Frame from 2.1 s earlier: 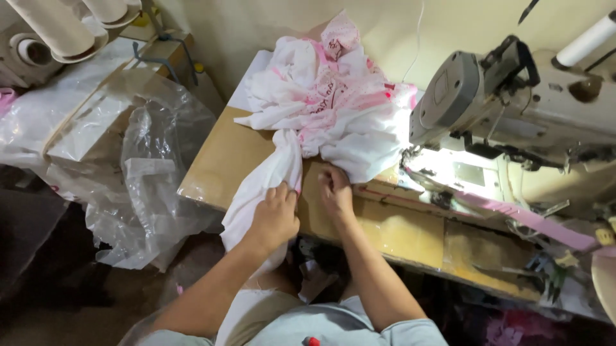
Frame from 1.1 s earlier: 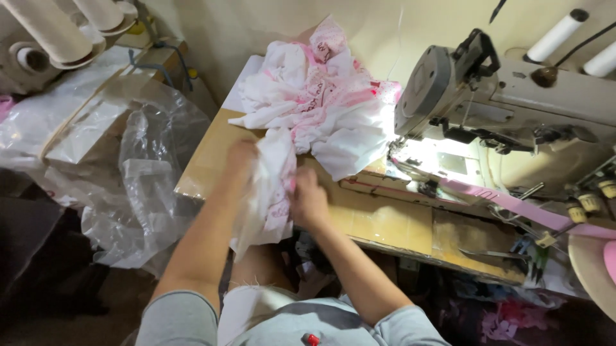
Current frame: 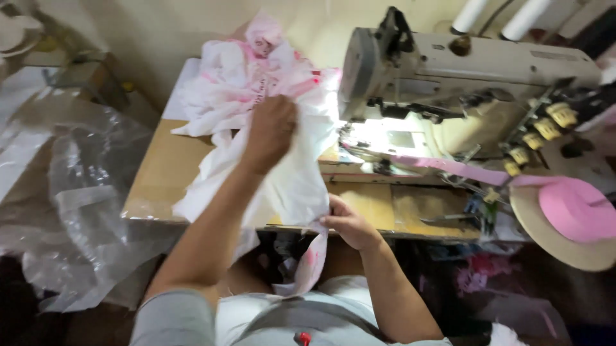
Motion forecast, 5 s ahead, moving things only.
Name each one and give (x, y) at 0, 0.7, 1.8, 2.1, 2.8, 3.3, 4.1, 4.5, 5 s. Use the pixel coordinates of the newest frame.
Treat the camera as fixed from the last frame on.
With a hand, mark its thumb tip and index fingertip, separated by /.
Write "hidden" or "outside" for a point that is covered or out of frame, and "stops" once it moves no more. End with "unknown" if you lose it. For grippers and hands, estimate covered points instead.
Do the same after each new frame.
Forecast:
white and pink printed garment: (284, 183) (283, 170) (310, 158) (320, 148) (330, 191) (327, 186) (314, 181) (322, 139) (313, 129)
left hand: (287, 123)/(291, 117) (331, 164)/(349, 149) (307, 193)/(308, 181) (309, 138)/(305, 121) (302, 213)/(311, 214) (310, 227)/(320, 226) (298, 176)/(305, 177) (314, 127)/(321, 117) (327, 154)/(331, 135)
right hand: (316, 220)/(311, 206) (339, 204)/(338, 206) (353, 199)/(350, 205) (348, 192)/(346, 197) (394, 233)/(387, 233) (340, 215)/(338, 211) (349, 189)/(343, 193) (348, 177)/(344, 181) (351, 191)/(357, 173)

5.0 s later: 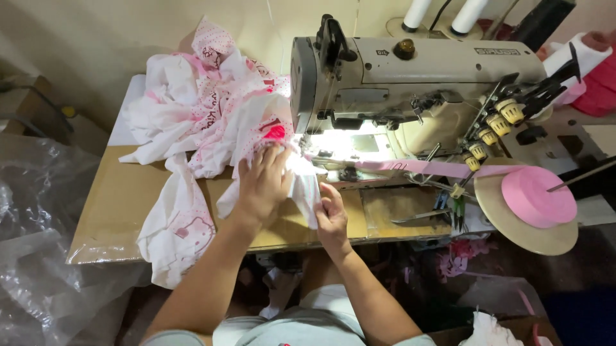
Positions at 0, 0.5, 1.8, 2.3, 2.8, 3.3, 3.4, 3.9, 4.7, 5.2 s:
white and pink printed garment: (269, 144) (269, 107) (202, 209) (256, 184) (277, 187) (290, 183) (290, 176) (290, 182) (288, 195) (284, 194)
left hand: (287, 169)/(289, 149) (272, 118)/(277, 108) (229, 232)/(234, 233) (306, 183)/(314, 169) (299, 168)/(300, 165) (297, 176)/(297, 159) (294, 165)/(297, 146) (296, 147)/(283, 126) (254, 218)/(256, 216) (252, 213)/(257, 213)
right hand: (317, 204)/(321, 185) (306, 185)/(307, 166) (254, 204)/(250, 190) (296, 216)/(297, 216) (336, 209)/(333, 212) (321, 207)/(317, 209) (316, 205)/(313, 208) (308, 193)/(307, 196) (317, 200)/(316, 182) (312, 205)/(316, 183)

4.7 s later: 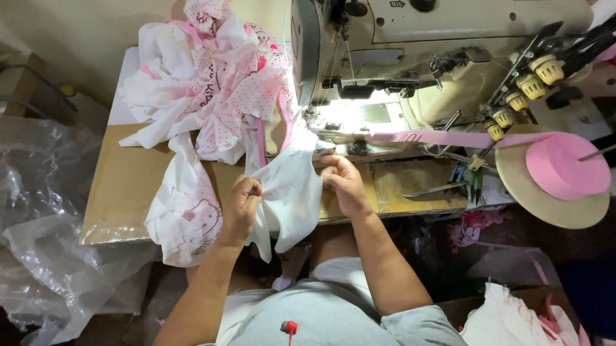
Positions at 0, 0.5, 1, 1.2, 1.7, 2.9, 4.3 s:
white and pink printed garment: (286, 178) (280, 178) (261, 139) (251, 128) (228, 137) stops
white and pink printed garment: (184, 207) (184, 207) (184, 207) (184, 207) (197, 212) (232, 217) (294, 173)
left hand: (257, 197)/(259, 196) (254, 193)/(260, 192) (255, 103)/(258, 104) (255, 117)/(259, 98) (181, 185)/(181, 173) (228, 149)/(227, 133) (265, 193)/(264, 190)
right hand: (321, 178)/(321, 159) (317, 183)/(320, 160) (313, 149)/(307, 141) (314, 172)/(308, 152) (240, 205)/(228, 174) (291, 244)/(277, 233) (330, 195)/(327, 197)

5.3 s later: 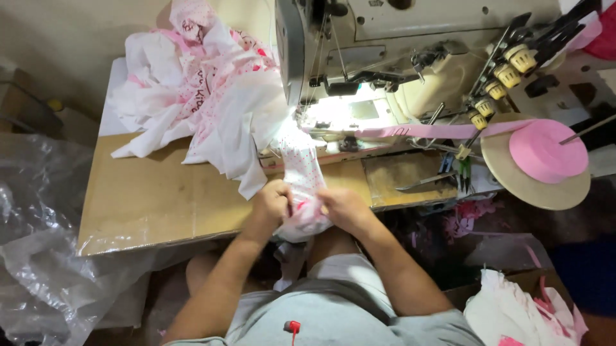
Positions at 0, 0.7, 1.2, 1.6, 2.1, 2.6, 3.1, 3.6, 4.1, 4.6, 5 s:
white and pink printed garment: (296, 178) (299, 179) (279, 164) (277, 133) (249, 104) (244, 149) (277, 199) (210, 166) (207, 160) (223, 167) (255, 165)
left hand: (284, 203)/(293, 209) (283, 223)/(292, 217) (275, 153)/(271, 146) (278, 108)/(280, 92) (270, 119)/(283, 104) (256, 184)/(256, 179) (243, 229)/(251, 218) (179, 198)/(203, 180) (194, 188)/(196, 193) (254, 170)/(257, 166) (285, 165)/(299, 150)
right hand: (328, 204)/(317, 199) (311, 172)/(310, 177) (316, 175)/(312, 181) (310, 157)/(307, 162) (309, 151)/(303, 143) (321, 174)/(312, 165) (365, 187)/(366, 187) (236, 201)/(239, 198) (224, 205)/(222, 200) (253, 196)/(252, 192) (293, 172)/(295, 141)

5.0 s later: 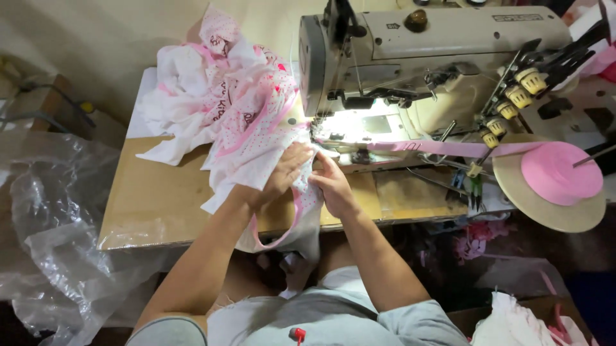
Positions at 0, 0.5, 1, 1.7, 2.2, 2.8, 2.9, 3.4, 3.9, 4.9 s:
white and pink printed garment: (269, 168) (276, 173) (281, 168) (287, 172) (289, 184) (271, 146) stops
pile of white and pink garments: (207, 88) (207, 88) (207, 88) (207, 88) (207, 88) (202, 85) (203, 88) (188, 128) (169, 131) (169, 131)
clear plastic bag: (58, 231) (58, 231) (58, 231) (58, 231) (58, 231) (58, 231) (58, 231) (58, 231) (44, 237) (25, 221)
left hand: (299, 169)/(312, 156) (298, 159)/(305, 138) (311, 162)/(306, 143) (305, 180)/(292, 161) (266, 171)/(277, 166) (238, 97)/(233, 72) (219, 85)/(206, 59) (210, 155)/(204, 148) (100, 263)/(86, 260) (60, 269)/(48, 261)
right hand: (306, 177)/(309, 147) (339, 191)/(338, 193) (334, 193)/(334, 195) (324, 186)/(321, 178) (331, 178)/(329, 161) (318, 197)/(315, 184) (317, 201)/(311, 192) (287, 185)/(286, 180) (148, 210)/(137, 203) (85, 181)/(102, 174)

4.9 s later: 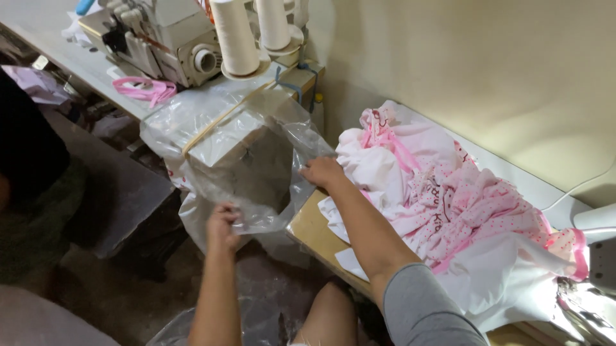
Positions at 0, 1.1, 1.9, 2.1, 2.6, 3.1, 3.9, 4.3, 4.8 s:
pile of white and pink garments: (424, 187) (403, 180) (352, 177) (307, 165) (291, 164) (271, 175) (268, 180) (287, 187) (313, 174)
clear plastic bag: (241, 163) (228, 180) (222, 185) (222, 185) (220, 188) (222, 184) (220, 183) (226, 185) (218, 182)
left hand: (239, 217)/(236, 205) (311, 190)/(306, 191) (306, 197)/(305, 202) (300, 194)/(302, 199) (311, 188)/(307, 196) (299, 194)/(301, 197) (300, 193)/(301, 187) (303, 194)/(302, 183) (299, 189)/(300, 184)
right hand: (300, 167)/(308, 166) (355, 125)/(366, 110) (349, 150)/(353, 137) (282, 143)/(282, 124) (315, 192)/(313, 173) (280, 147)/(280, 133) (259, 145)/(259, 142) (305, 175)/(312, 168) (312, 130)/(315, 122)

